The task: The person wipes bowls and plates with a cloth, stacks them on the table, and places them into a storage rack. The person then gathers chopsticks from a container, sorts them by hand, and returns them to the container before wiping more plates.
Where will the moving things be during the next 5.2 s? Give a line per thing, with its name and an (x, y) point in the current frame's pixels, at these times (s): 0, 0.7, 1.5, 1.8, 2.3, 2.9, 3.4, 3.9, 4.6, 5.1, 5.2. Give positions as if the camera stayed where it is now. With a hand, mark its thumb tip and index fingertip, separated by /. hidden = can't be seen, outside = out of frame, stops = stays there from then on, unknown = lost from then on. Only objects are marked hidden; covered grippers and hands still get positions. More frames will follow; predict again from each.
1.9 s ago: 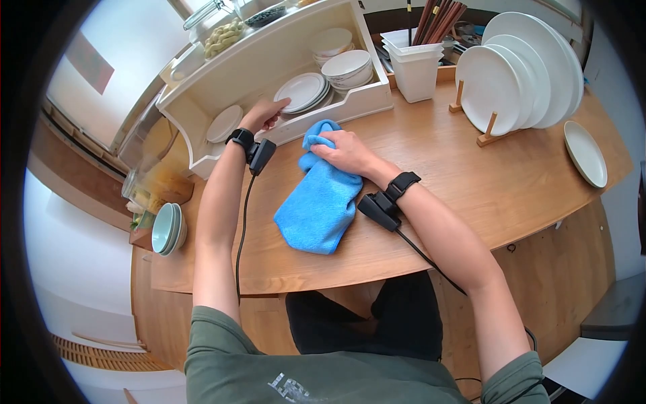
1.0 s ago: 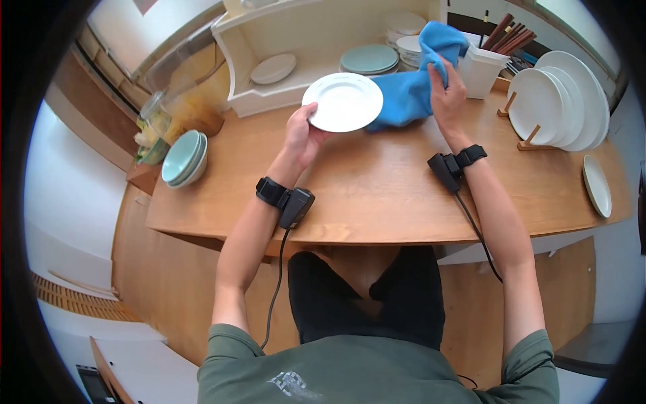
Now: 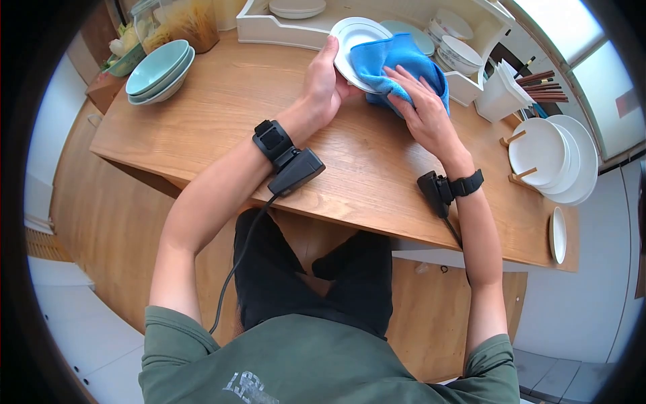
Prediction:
blue cloth: (399, 63) (417, 61) (410, 58) (413, 61) (396, 77) (403, 72) (401, 71) (406, 77) (390, 73) (410, 72) (410, 76)
white plate with thin rim line: (363, 55) (387, 90) (372, 65) (380, 90) (377, 109) (379, 107) (371, 63) (387, 65) (371, 50) (376, 79) (378, 93)
left hand: (330, 36)/(360, 40) (370, 47)/(394, 61) (337, 37)/(365, 46) (354, 45)/(376, 66) (352, 41)/(374, 74) (362, 45)/(378, 73) (335, 28)/(359, 45) (366, 45)/(391, 53) (348, 33)/(370, 39) (341, 37)/(364, 51) (349, 43)/(370, 61)
right hand: (391, 98)/(384, 77) (399, 94)/(395, 66) (400, 94)/(395, 71) (399, 99)/(394, 74) (386, 118)/(367, 94) (388, 107)/(373, 80) (401, 92)/(395, 71) (389, 101)/(378, 75) (376, 112)/(356, 90) (415, 86)/(410, 71) (419, 85)/(416, 71)

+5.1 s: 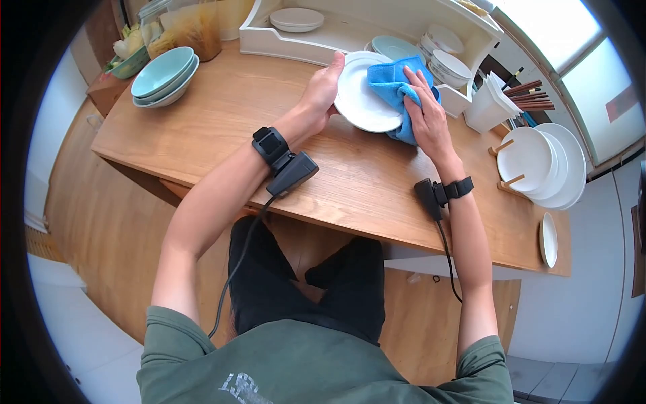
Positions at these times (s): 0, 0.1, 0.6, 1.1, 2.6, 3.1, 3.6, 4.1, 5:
blue cloth: (400, 86) (400, 89) (421, 119) (466, 116) (485, 154) stops
white plate with thin rim line: (369, 92) (371, 105) (376, 140) (373, 126) (355, 124) stops
light teal saucer: (397, 48) (397, 48) (397, 48) (397, 48) (397, 48) (380, 43) (387, 34) (354, 87) (364, 114)
left hand: (338, 53)/(358, 65) (345, 58)/(363, 75) (379, 87)/(383, 114) (364, 85)/(366, 102) (338, 74)/(348, 76) (339, 75)/(349, 77) (340, 75)/(350, 78) (331, 58)/(346, 73) (346, 90)/(352, 83)
right hand: (405, 99)/(401, 84) (409, 98)/(406, 84) (432, 111)/(424, 99) (490, 97)/(490, 81) (388, 60)/(399, 56) (389, 58)/(400, 62) (415, 36)/(420, 39) (391, 100)/(399, 99) (409, 87)/(406, 91)

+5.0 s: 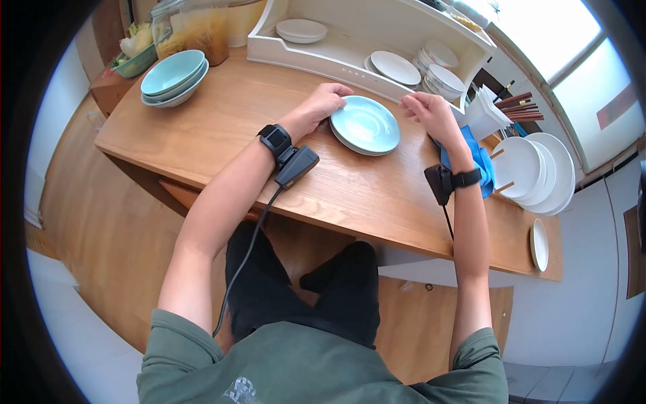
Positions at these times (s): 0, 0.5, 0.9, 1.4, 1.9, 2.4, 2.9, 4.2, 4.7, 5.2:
light teal saucer: (364, 123) (362, 128) (368, 134) (380, 117) (389, 112) stops
left hand: (347, 101)/(352, 95) (351, 108)/(356, 101) (362, 110)/(360, 108) (372, 109)/(368, 107) (377, 103)/(379, 96) (379, 108)/(380, 103) (379, 108)/(380, 103) (376, 98)/(376, 99) (367, 79)/(379, 87) (367, 80)/(378, 85)
right hand: (406, 100)/(403, 103) (384, 124)/(388, 124) (390, 118)/(390, 121) (408, 102)/(405, 94) (417, 101)/(421, 94) (407, 106)/(416, 93) (419, 112)/(420, 93) (421, 100)/(423, 94) stops

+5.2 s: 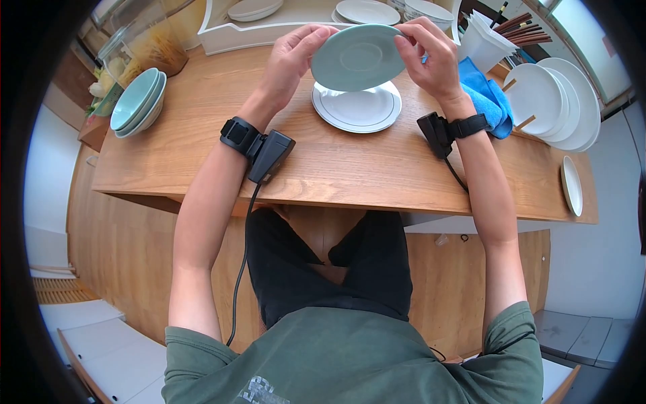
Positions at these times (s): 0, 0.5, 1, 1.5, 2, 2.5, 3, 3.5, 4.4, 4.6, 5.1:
blue cloth: (486, 97) (486, 97) (486, 97) (486, 97) (486, 97) (486, 97) (486, 97) (486, 97) (491, 95) (483, 93) (367, 26)
light teal saucer: (359, 58) (363, 65) (358, 92) (356, 95) (360, 96) (360, 103) stops
plain white saucer: (367, 12) (367, 12) (367, 12) (367, 12) (367, 12) (367, 12) (367, 12) (359, 10) (306, 19) (315, 19) (343, 17)
left hand: (319, 29)/(339, 32) (333, 41)/(339, 38) (335, 65)/(332, 66) (336, 69)/(332, 70) (341, 73)/(336, 73) (319, 23)/(323, 38) (346, 5)/(333, 17) (341, 3)/(336, 9) (294, 38)/(300, 25) (299, 38)/(309, 26) (336, 50)/(350, 31)
right hand: (396, 37)/(396, 32) (393, 34)/(394, 28) (381, 64)/(382, 60) (378, 68)/(384, 69) (374, 77)/(379, 79) (386, 52)/(384, 77) (391, 52)/(388, 75) (390, 55)/(388, 75) (426, 68)/(434, 63) (432, 62)/(435, 55) (347, 64)/(327, 42)

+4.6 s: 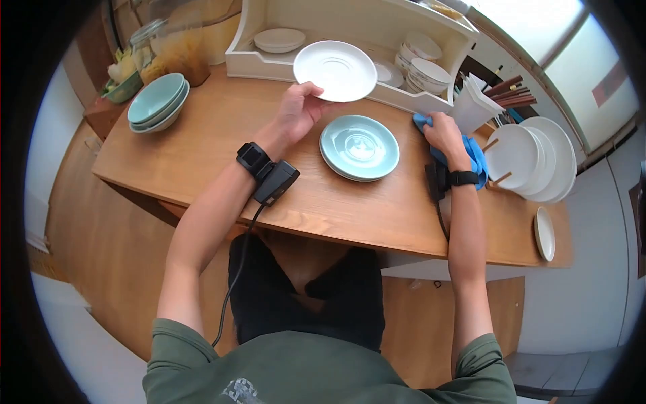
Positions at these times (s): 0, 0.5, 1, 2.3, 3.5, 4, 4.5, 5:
blue cloth: (466, 151) (383, 95) (396, 95) (378, 111) (398, 104) (392, 115) (404, 116) (404, 111)
plain white saucer: (335, 71) (359, 75) (365, 108) (362, 85) (369, 110) (368, 97) (366, 98) (373, 99)
left hand: (320, 87)/(329, 76) (350, 106)/(364, 90) (356, 120)/(371, 102) (332, 74)/(363, 84) (345, 81)/(367, 90) (337, 78)/(367, 90) (347, 92)/(355, 84) (351, 94)/(361, 86)
right hand: (425, 121)/(429, 114) (358, 120)/(345, 98) (366, 112)/(361, 85) (369, 123)/(351, 111) (386, 109)/(372, 91) (371, 123)/(349, 109) (411, 91)/(406, 74) (413, 88)/(412, 71)

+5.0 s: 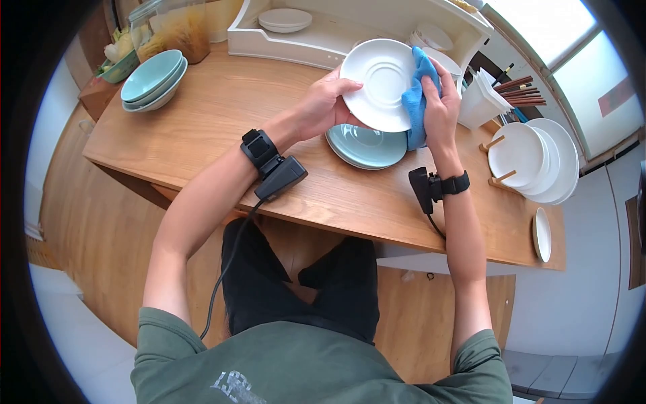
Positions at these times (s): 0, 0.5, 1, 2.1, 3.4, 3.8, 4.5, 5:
blue cloth: (418, 99) (411, 99) (413, 97) (466, 145) stops
plain white saucer: (384, 84) (378, 106) (370, 81) (371, 118) (368, 126) stops
left hand: (363, 76)/(372, 69) (369, 81)/(367, 96) (347, 58)/(352, 79) (356, 87)/(358, 94) (351, 92)/(346, 95) (353, 99)/(345, 101) (344, 75)/(343, 89) (371, 36)/(364, 46)
right hand: (427, 76)/(427, 59) (416, 81)/(413, 61) (416, 76)/(419, 58) (431, 95)/(432, 89) (390, 114)/(386, 110) (391, 114)/(388, 113) (410, 105)/(409, 113) (410, 105)/(410, 112)

